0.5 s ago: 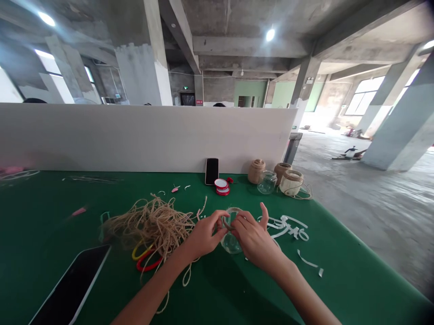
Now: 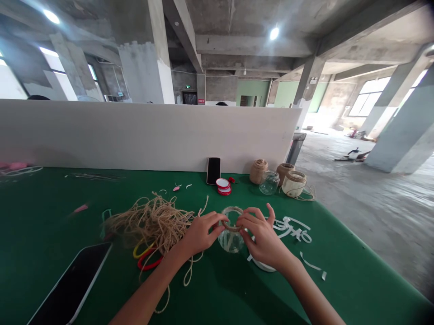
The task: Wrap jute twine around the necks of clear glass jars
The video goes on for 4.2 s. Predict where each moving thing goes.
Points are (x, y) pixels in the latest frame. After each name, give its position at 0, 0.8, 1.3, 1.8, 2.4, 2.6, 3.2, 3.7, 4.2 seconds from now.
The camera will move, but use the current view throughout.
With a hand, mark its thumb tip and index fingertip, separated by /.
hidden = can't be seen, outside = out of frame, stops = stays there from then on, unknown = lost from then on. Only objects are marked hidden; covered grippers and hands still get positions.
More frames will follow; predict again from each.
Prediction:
clear glass jar: (231, 232) (229, 227) (229, 227) (228, 229) (227, 229) (227, 230) (228, 231) (231, 252) (235, 252)
left hand: (224, 226)/(230, 222) (221, 224)/(226, 214) (222, 222)/(228, 215) (224, 225)/(229, 214) (219, 226)/(223, 221) (223, 227)/(226, 223) (217, 226)/(224, 217) (224, 228)/(227, 228) (225, 231)/(228, 224)
right hand: (244, 230)/(238, 232) (243, 224)/(235, 226) (232, 227)/(227, 226) (235, 228)/(230, 229) (241, 225)/(234, 225) (234, 231)/(229, 227) (238, 225)/(233, 227) (238, 226)/(236, 231) (238, 227)/(237, 233)

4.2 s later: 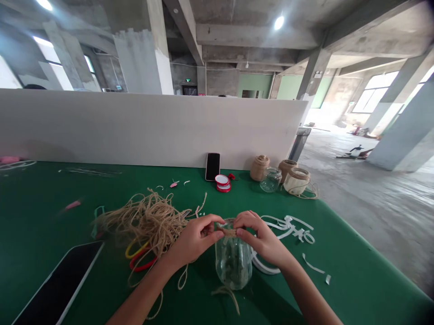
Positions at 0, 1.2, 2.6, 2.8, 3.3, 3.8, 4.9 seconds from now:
clear glass jar: (233, 256) (227, 240) (230, 244) (228, 243) (228, 245) (228, 245) (233, 248)
left hand: (223, 232)/(226, 225) (228, 214)/(231, 216) (221, 221)/(226, 215) (220, 219)/(226, 217) (220, 221)/(222, 222) (222, 218)/(221, 215) (225, 224)/(228, 221)
right hand: (238, 229)/(236, 235) (236, 216)/(233, 222) (241, 217)/(240, 229) (240, 219)/(237, 229) (241, 217)/(239, 228) (242, 217)/(239, 229) (239, 220)/(238, 235)

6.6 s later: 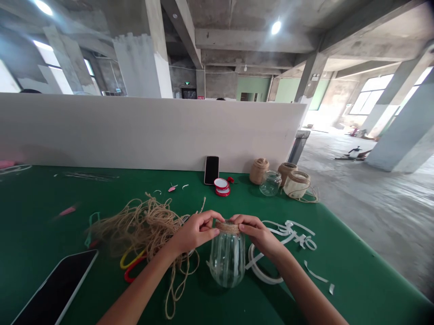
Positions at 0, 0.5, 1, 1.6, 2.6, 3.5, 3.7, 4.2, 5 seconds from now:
clear glass jar: (228, 255) (229, 257) (231, 260) (227, 252) (230, 264) (235, 263) (239, 264) (233, 260) (241, 266)
long white paper strip: (256, 258) (256, 258) (256, 258) (256, 258) hidden hidden hidden hidden (246, 262)
left hand: (219, 230)/(224, 225) (223, 231)/(226, 232) (229, 234)/(231, 233) (221, 227)/(225, 221) (228, 235)/(228, 237) (225, 233)/(226, 232) (229, 237)/(230, 237) (224, 235)/(229, 225) (231, 239)/(233, 240)
right hand: (239, 225)/(236, 229) (242, 230)/(238, 232) (234, 233)/(234, 236) (239, 227)/(237, 235) (233, 235)/(232, 243) (244, 232)/(242, 240) (241, 232)/(240, 240) stops

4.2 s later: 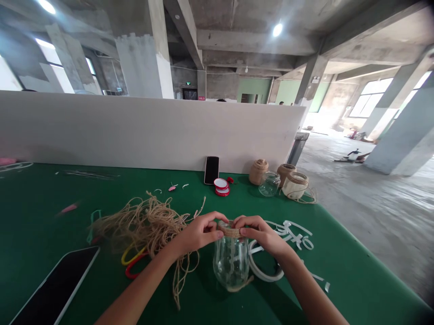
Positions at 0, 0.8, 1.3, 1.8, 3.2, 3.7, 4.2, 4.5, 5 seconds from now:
clear glass jar: (231, 257) (239, 263) (229, 255) (232, 262) (234, 260) (238, 262) (226, 256) (227, 257) (229, 260)
long white paper strip: hidden (245, 258) (229, 248) (222, 255) (222, 249) (218, 261) (206, 261) (207, 262) (211, 270)
left hand: (223, 232)/(228, 223) (230, 236)/(232, 238) (223, 230)/(227, 225) (232, 238)/(232, 241) (226, 232)/(227, 228) (228, 238)/(232, 229) (219, 230)/(225, 224) (223, 230)/(226, 229) (226, 232)/(228, 232)
right hand: (240, 231)/(236, 236) (239, 232)/(237, 237) (241, 228)/(238, 237) (237, 231)/(241, 241) (241, 229)/(244, 243) (235, 234)/(240, 245) (236, 229)/(238, 242) (236, 230)/(239, 243) (234, 238)/(236, 243)

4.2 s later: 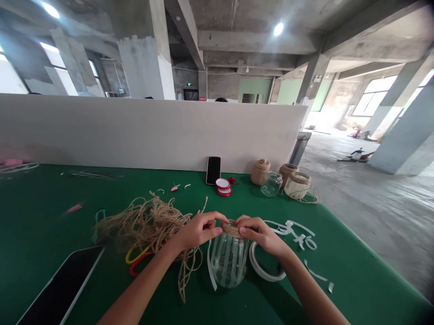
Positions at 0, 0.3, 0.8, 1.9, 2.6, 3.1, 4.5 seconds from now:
clear glass jar: (229, 255) (230, 257) (233, 259) (237, 261) (241, 259) (242, 259) (242, 254)
long white paper strip: (210, 260) (211, 261) (214, 270) (224, 277) (231, 273) (231, 274) (214, 189)
left hand: (222, 230)/(228, 223) (226, 229)/(228, 229) (229, 232)/(231, 231) (231, 236)/(230, 234) (227, 234)/(232, 226) (230, 233)/(235, 227) (212, 201)/(210, 212)
right hand: (239, 229)/(241, 242) (239, 230)/(242, 242) (237, 238)/(239, 242) (239, 236)/(243, 243) (239, 234)/(240, 243) (241, 232)/(241, 241) (244, 225)/(246, 238)

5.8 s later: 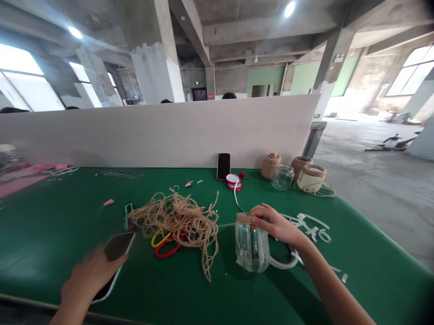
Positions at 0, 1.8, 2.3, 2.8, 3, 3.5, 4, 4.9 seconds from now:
clear glass jar: (252, 244) (252, 244) (253, 243) (253, 243) (253, 243) (249, 242) (240, 236) (243, 237)
black smartphone with light-edged case: (110, 265) hidden (137, 260) stops
right hand: (251, 219)/(253, 229) (252, 220)/(255, 231) (252, 219)/(253, 229) (253, 219)/(253, 229) (253, 220)/(251, 229) (253, 221)/(250, 226) (247, 228)/(246, 227) (250, 216)/(247, 221)

